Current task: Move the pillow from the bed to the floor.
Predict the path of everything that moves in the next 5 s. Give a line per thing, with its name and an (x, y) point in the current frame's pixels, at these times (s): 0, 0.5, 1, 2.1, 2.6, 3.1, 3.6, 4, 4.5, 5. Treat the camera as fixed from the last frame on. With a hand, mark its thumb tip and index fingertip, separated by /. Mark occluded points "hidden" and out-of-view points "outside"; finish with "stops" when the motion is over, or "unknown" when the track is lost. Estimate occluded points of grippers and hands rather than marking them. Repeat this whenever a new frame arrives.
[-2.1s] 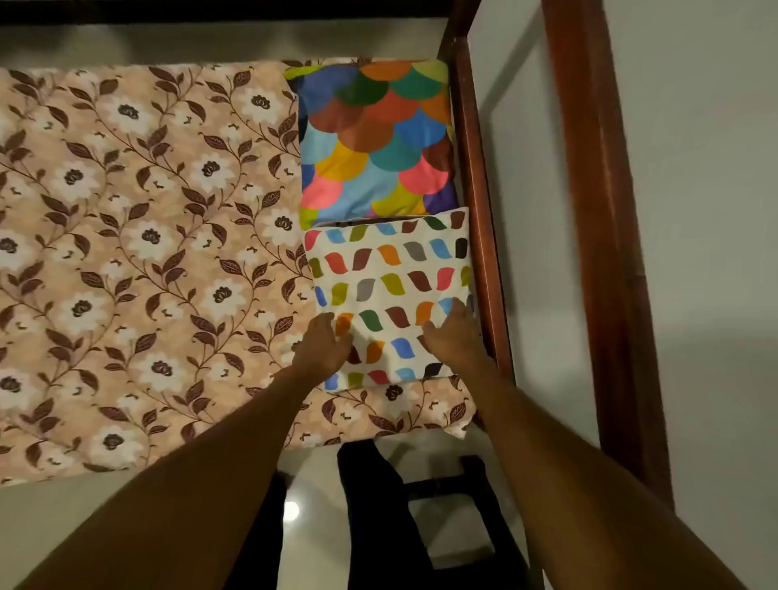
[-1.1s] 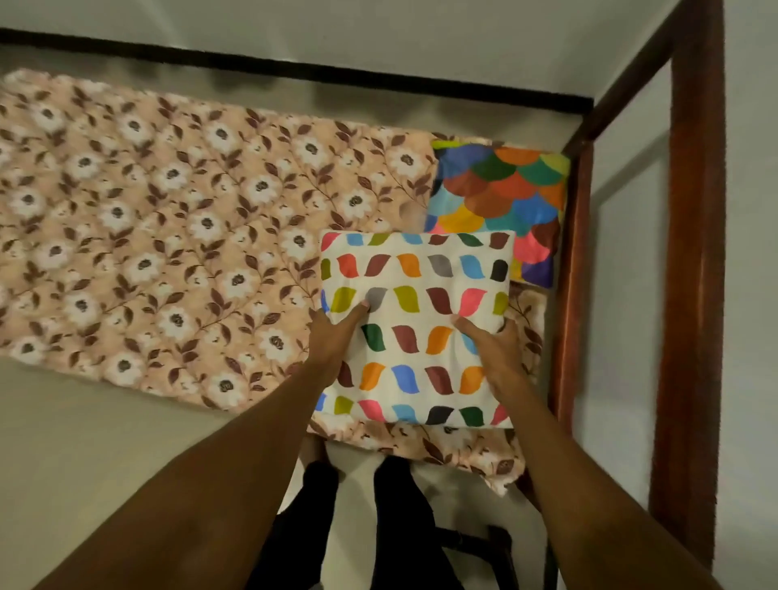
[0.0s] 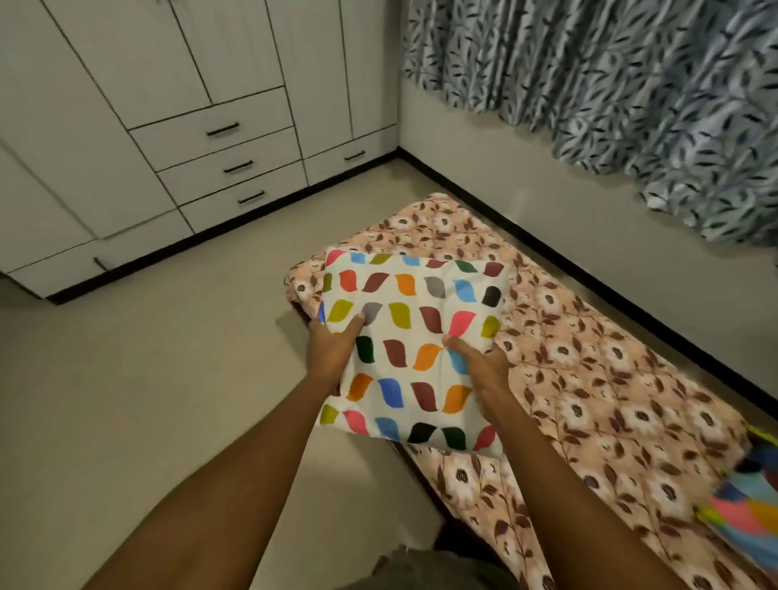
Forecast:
white pillow with colorful leaf print: (411, 350) (309, 266) (248, 206) (256, 146) (283, 168) (316, 236) (320, 247) (299, 233) stops
left hand: (362, 311)/(328, 313) (265, 244)/(246, 258) (214, 185)/(203, 206) (250, 129)/(243, 144) (280, 165)/(282, 173) (313, 236)/(316, 240) (314, 248)/(319, 253) (293, 203)/(298, 206) (267, 166)/(280, 169) (261, 210)/(283, 209)
right hand: (444, 336)/(463, 335) (335, 247)/(354, 250) (270, 189)/(286, 193) (259, 136)/(283, 149) (283, 163)/(298, 169) (312, 234)/(324, 238) (313, 247)/(324, 256) (293, 202)/(306, 208) (260, 173)/(277, 185) (244, 217)/(265, 233)

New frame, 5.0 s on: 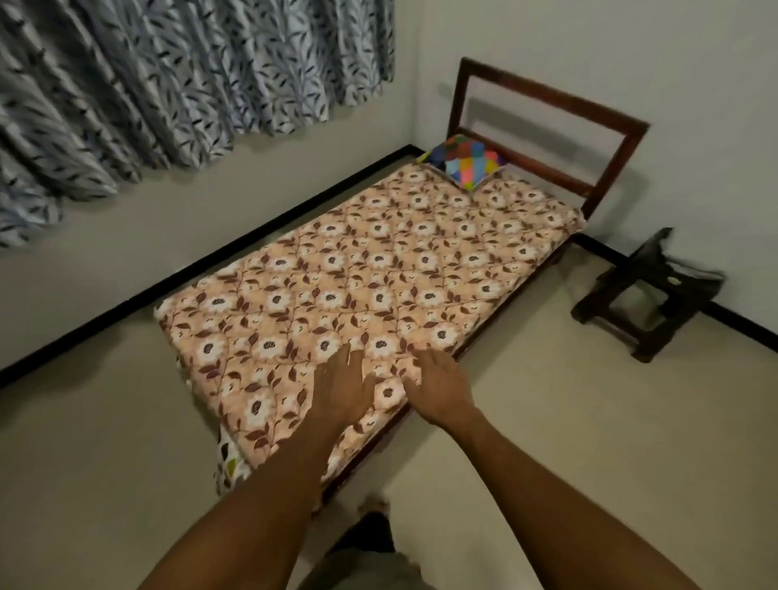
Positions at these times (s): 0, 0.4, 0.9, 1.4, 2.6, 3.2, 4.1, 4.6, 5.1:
multicolored scallop-pattern pillow: (464, 161) (464, 161) (464, 161) (464, 161) (464, 161) (472, 160) (501, 148) (505, 193) (473, 267)
left hand: (372, 372)/(359, 352) (472, 282)/(459, 267) (540, 210)/(527, 200) (575, 167)/(557, 165) (519, 136)/(508, 142) (490, 149)/(474, 167) (519, 118)/(511, 135) (547, 164)/(529, 193) (533, 246)/(523, 271)
right hand: (405, 375)/(417, 353) (506, 278)/(513, 266) (573, 210)/(579, 202) (608, 165)/(606, 161) (535, 128)/(532, 132) (501, 141)/(501, 145) (533, 111)/(524, 122) (551, 147)/(534, 147) (516, 216)/(500, 207)

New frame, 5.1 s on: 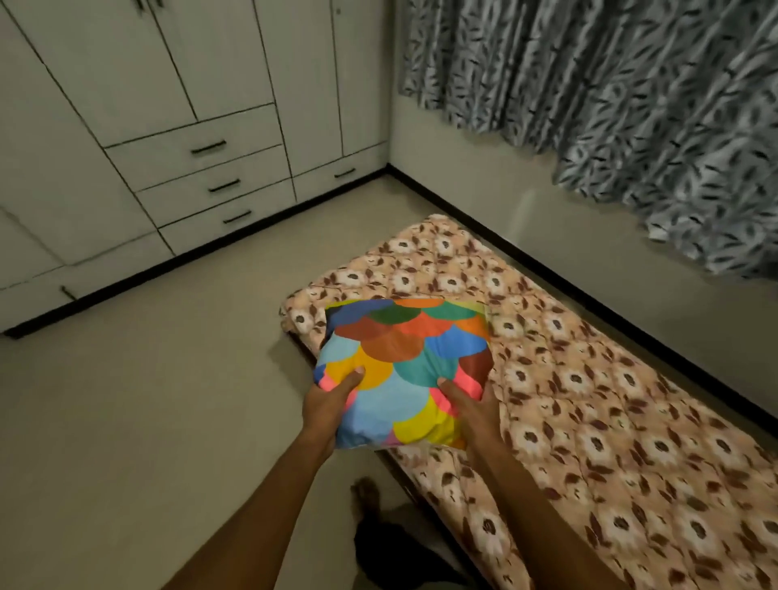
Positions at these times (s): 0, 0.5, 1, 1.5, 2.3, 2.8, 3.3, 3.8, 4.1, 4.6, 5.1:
multicolored scallop-pattern pillow: (402, 371) (299, 284) (253, 222) (278, 180) (316, 153) (331, 157) (367, 198) (383, 251) (383, 254) (376, 257) (376, 257)
left hand: (362, 371)/(350, 379) (249, 264)/(242, 273) (207, 193)/(202, 198) (243, 141)/(240, 148) (297, 109)/(298, 117) (303, 125)/(299, 127) (338, 173)/(343, 173) (374, 238)/(378, 241) (373, 245)/(378, 249) (346, 192)/(348, 198) (310, 150)/(316, 156)
right hand: (440, 387)/(458, 372) (315, 273)/(338, 269) (251, 200)/(278, 207) (277, 162)/(294, 172) (306, 127)/(312, 141) (321, 133)/(327, 141) (360, 180)/(367, 184) (370, 242)/(375, 243) (368, 244)/(372, 250) (347, 197)/(354, 207) (304, 154)/(314, 165)

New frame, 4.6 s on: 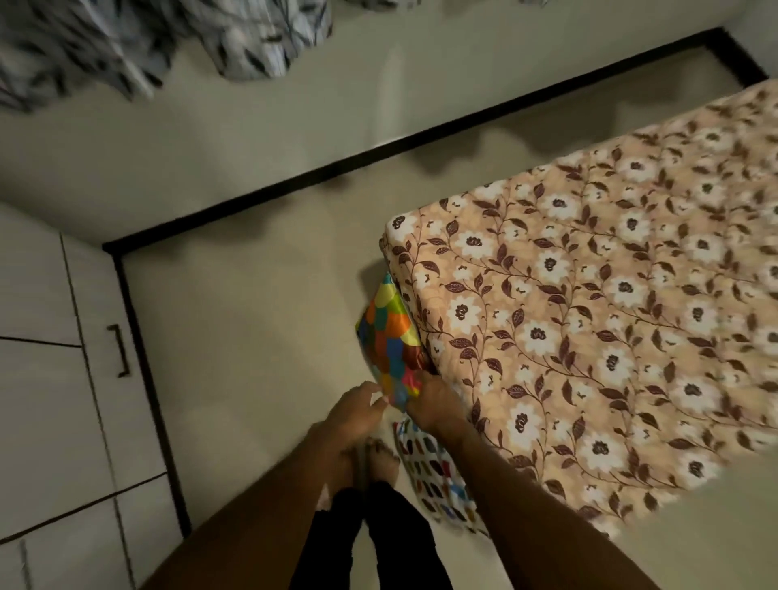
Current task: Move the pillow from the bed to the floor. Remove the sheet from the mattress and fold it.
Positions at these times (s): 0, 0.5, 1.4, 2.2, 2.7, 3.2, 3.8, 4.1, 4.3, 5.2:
peach floral bedsheet: (638, 304) (638, 304) (638, 304) (638, 304) (638, 304) (638, 304) (638, 304) (638, 304) (638, 304) (774, 258)
left hand: (385, 398)/(379, 391) (393, 536)/(391, 503) outside outside outside outside outside outside outside outside
right hand: (403, 400)/(416, 385) (451, 573)/(452, 525) outside outside outside outside outside outside outside outside

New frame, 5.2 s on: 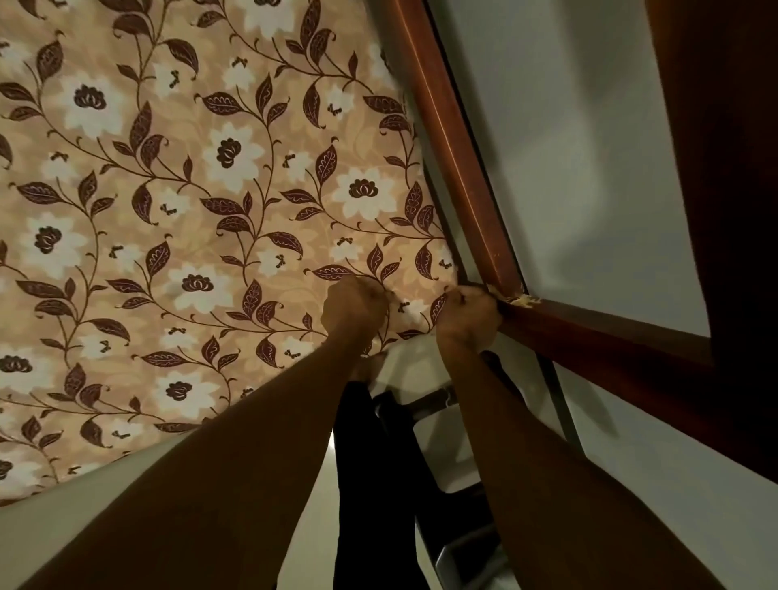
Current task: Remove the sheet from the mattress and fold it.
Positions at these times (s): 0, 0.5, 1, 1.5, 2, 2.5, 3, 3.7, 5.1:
peach floral bedsheet: (182, 231) (131, 219) outside outside outside outside outside outside outside
left hand: (388, 289)/(376, 300) (370, 289)/(372, 323) (336, 335)/(353, 361) (198, 362)/(205, 372) outside/(6, 504) outside unknown
right hand: (454, 289)/(454, 287) (453, 302)/(458, 296) (495, 355)/(509, 341) (317, 250)/(330, 250) (188, 452)/(216, 419) outside outside unknown

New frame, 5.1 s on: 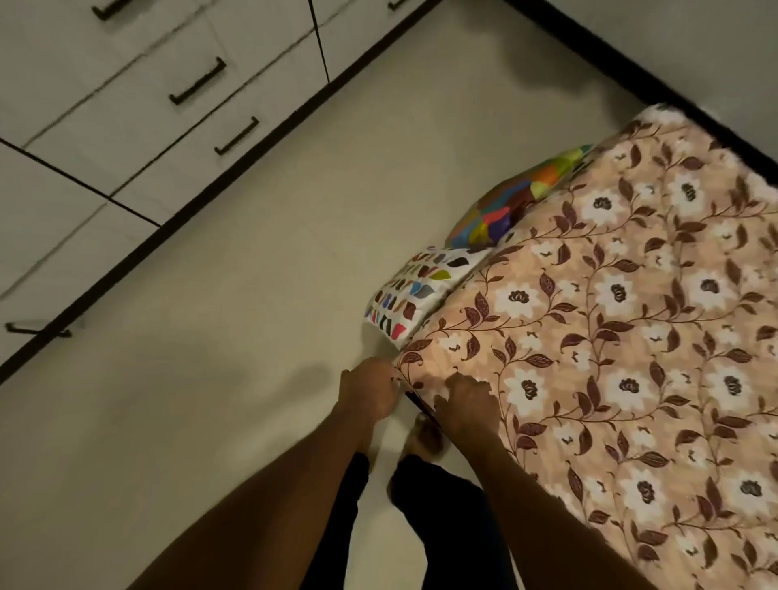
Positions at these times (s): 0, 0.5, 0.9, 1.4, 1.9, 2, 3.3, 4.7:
peach floral bedsheet: (644, 377) (593, 370) (759, 452) outside outside outside (747, 454) (747, 454)
left hand: (396, 377)/(390, 374) (397, 372)/(395, 367) (421, 386)/(423, 377) (445, 432)/(446, 427) (458, 394)/(468, 390) (434, 403)/(443, 394) (440, 241)/(447, 239) outside
right hand: (436, 394)/(449, 387) (436, 380)/(429, 384) (476, 395)/(472, 399) (539, 450)/(540, 462) (572, 409)/(573, 427) (573, 401)/(575, 418) (547, 297)/(558, 291) outside

